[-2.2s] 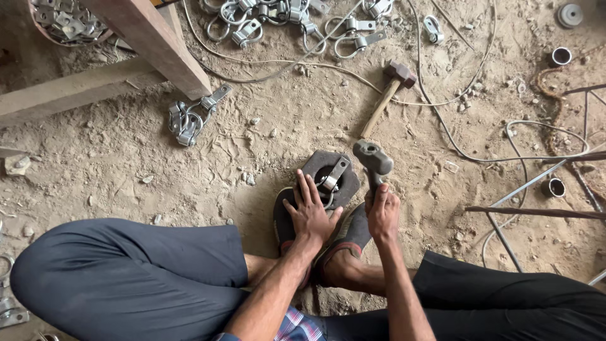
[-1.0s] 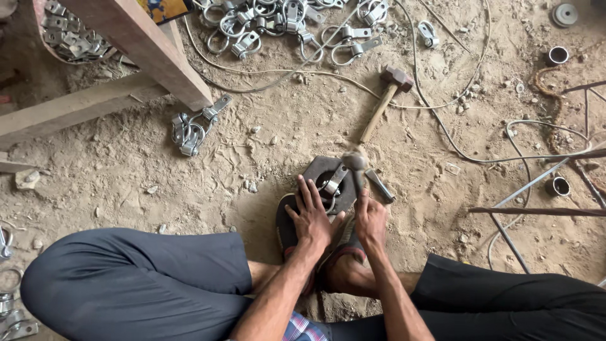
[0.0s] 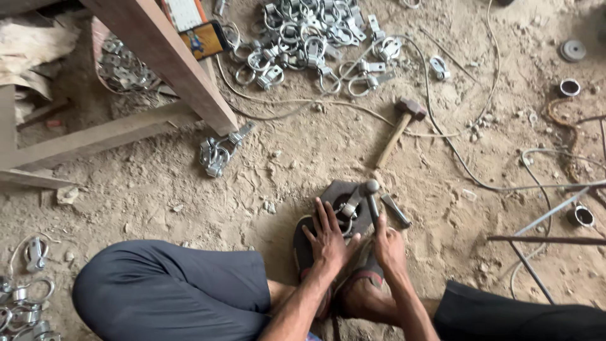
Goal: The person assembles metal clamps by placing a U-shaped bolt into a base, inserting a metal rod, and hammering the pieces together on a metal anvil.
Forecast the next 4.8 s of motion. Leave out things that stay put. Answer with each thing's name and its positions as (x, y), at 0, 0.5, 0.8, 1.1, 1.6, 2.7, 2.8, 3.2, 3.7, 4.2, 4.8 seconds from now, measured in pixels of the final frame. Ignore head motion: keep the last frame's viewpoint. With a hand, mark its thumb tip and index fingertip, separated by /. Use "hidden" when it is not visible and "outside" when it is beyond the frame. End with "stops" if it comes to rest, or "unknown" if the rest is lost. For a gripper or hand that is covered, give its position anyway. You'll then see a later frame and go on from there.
ball-peen hammer with metal handle: (373, 206) (376, 225) (371, 222) (365, 229) (365, 229) (371, 208) (370, 208) (390, 201) (396, 197) (375, 200) (375, 202)
silver metal clamp with ring: (348, 209) (348, 202) (346, 205) (342, 204) (333, 205) (347, 210) stops
left hand: (359, 237)/(323, 204) (347, 222)/(342, 199) (350, 222)/(341, 200) (343, 217)/(336, 200) (324, 210)/(318, 197) (352, 223)/(328, 197) stops
right hand: (384, 214)/(379, 245) (396, 237)/(379, 265) (390, 233)/(379, 262) (375, 236)/(379, 268) (374, 238)/(378, 268) (376, 217)/(379, 241) (379, 216)/(381, 242) (395, 220)/(393, 238) (398, 219)/(383, 234) (382, 216)/(375, 239) (381, 218)/(378, 241)

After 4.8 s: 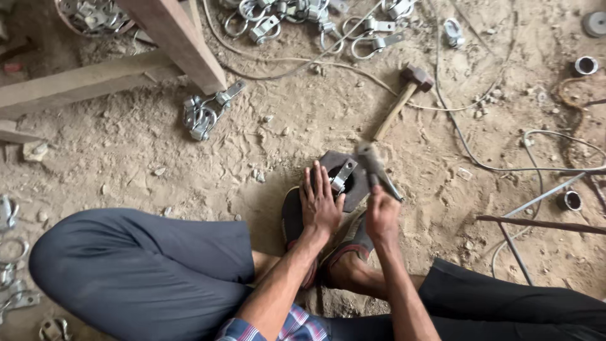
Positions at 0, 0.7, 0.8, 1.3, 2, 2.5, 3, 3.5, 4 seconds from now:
ball-peen hammer with metal handle: (372, 173) (363, 181) (362, 183) (369, 178) (365, 182) (355, 183) (338, 196) (342, 197) (344, 193)
silver metal clamp with ring: (339, 181) (342, 181) (338, 183) (337, 178) (318, 173) (305, 180) (315, 39) hidden hidden
silver metal clamp with ring: (193, 113) (193, 113) (193, 113) (193, 113) (193, 113) (193, 113) (193, 113) (187, 104) (181, 105)
left hand: (345, 194)/(320, 166) (348, 194)/(324, 166) (345, 194)/(321, 166) (344, 194)/(318, 163) (322, 187)/(307, 168) (297, 168)/(311, 172) (285, 26)/(327, 34) (214, 112)/(204, 87) (195, 118)/(184, 109)
right hand: (377, 190)/(372, 213) (368, 188)/(374, 211) (366, 190)/(368, 216) (378, 188)/(374, 217) (373, 192)/(371, 208) (362, 192)/(361, 217) (345, 203)/(351, 231) (349, 202)/(354, 234) (352, 201)/(355, 227)

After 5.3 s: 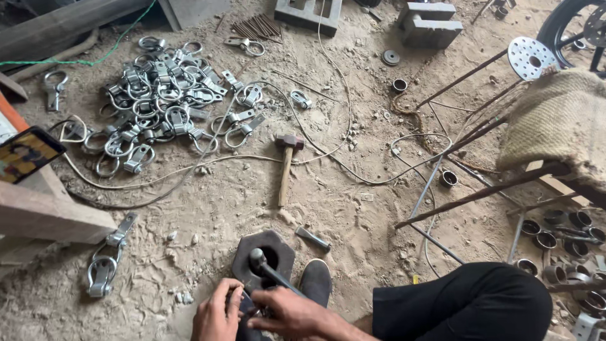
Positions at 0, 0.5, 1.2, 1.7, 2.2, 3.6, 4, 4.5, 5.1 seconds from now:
ball-peen hammer with metal handle: (275, 276) (275, 276) (275, 276) (275, 276) (275, 276) (275, 276) (275, 276) (260, 280) (261, 253)
silver metal clamp with ring: (242, 303) (252, 289) (254, 288) (255, 284) (253, 284) (243, 281) (242, 289) (234, 279) (230, 269)
left hand: (240, 287)/(239, 287) (243, 291)/(243, 291) (242, 292)/(237, 284) (247, 296)/(242, 284) (249, 302)/(241, 286) (259, 304)/(244, 268) (242, 302)/(239, 297) (241, 293)/(233, 286) (217, 287)/(223, 283)
right hand: (251, 327)/(264, 313) (257, 295)/(267, 293) (260, 300)/(257, 278) (260, 293)/(255, 274) (256, 296)/(251, 272) (255, 288)/(262, 281) (259, 277)/(260, 274) (278, 303)/(272, 272) (275, 279)/(269, 259)

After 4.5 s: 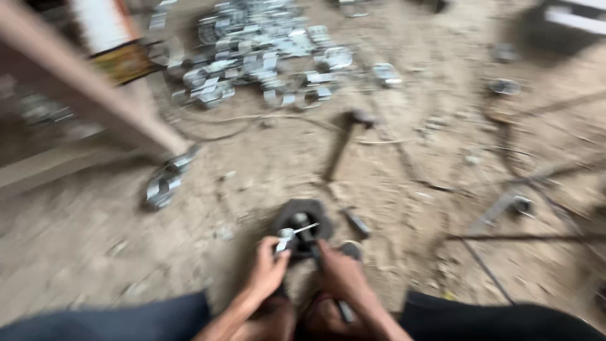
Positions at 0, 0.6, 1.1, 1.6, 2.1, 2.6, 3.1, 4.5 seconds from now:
ball-peen hammer with metal handle: (315, 248) (341, 224) (320, 209) (304, 223) (286, 227) (290, 223) (286, 231) (310, 231)
silver metal clamp with ring: (288, 237) (280, 227) (267, 232) stops
left hand: (287, 250)/(281, 241) (266, 237)/(271, 234) (261, 237)/(267, 242) (265, 237)/(269, 245) (259, 229)/(267, 241) (260, 235)/(266, 237) (259, 231)/(261, 240) (245, 229)/(256, 230)
right hand: (320, 272)/(321, 242) (328, 252)/(325, 229) (328, 230)/(332, 210) (321, 245)/(321, 225) (314, 247)/(307, 225) (316, 243)/(313, 224) (313, 247)/(308, 227) (307, 242)/(322, 243)

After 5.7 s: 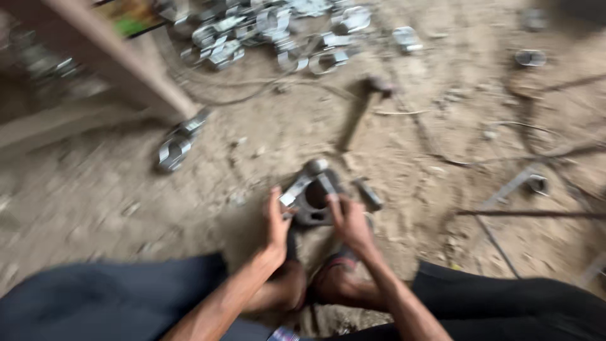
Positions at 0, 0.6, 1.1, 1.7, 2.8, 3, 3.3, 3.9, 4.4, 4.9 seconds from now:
ball-peen hammer with metal handle: (328, 187) (319, 196) (316, 190) (328, 192) (317, 192) (323, 185) (313, 195) (316, 194) stops
silver metal clamp with ring: (292, 194) (288, 201) (283, 201) (286, 195) (282, 201) stops
left hand: (275, 194)/(282, 196) (273, 191)/(281, 193) (272, 195)/(275, 189) (273, 196)/(276, 196) (270, 203)/(272, 206) (269, 202)/(270, 204) (272, 206)/(270, 208) (284, 203)/(284, 200) stops
right hand: (330, 198)/(331, 200) (321, 206)/(330, 221) (322, 199)/(329, 217) (329, 200)/(329, 214) (321, 199)/(329, 216) (325, 194)/(329, 206) (316, 202)/(325, 213) (320, 199)/(323, 202) (324, 199)/(327, 206) (325, 200)/(329, 207)

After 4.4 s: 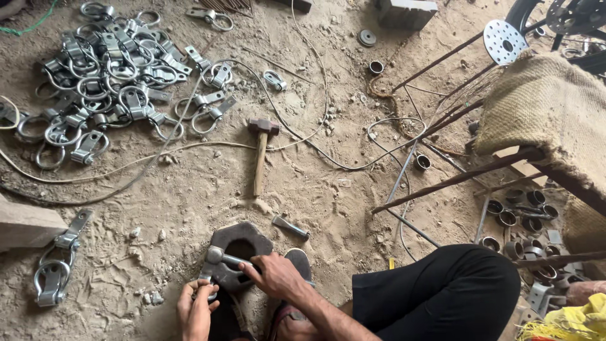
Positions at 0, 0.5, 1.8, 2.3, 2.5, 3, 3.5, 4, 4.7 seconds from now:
left hand: (208, 286)/(208, 283) (210, 283)/(209, 281) (212, 288)/(212, 285) (209, 286)/(211, 285) (206, 293)/(207, 287) (204, 300)/(200, 294) (198, 297)/(198, 286) (200, 299)/(197, 291) (203, 300)/(196, 293)
right hand: (240, 265)/(249, 268) (242, 265)/(252, 268) (239, 272)/(248, 275) (238, 267)/(249, 274) (242, 266)/(259, 276) stops

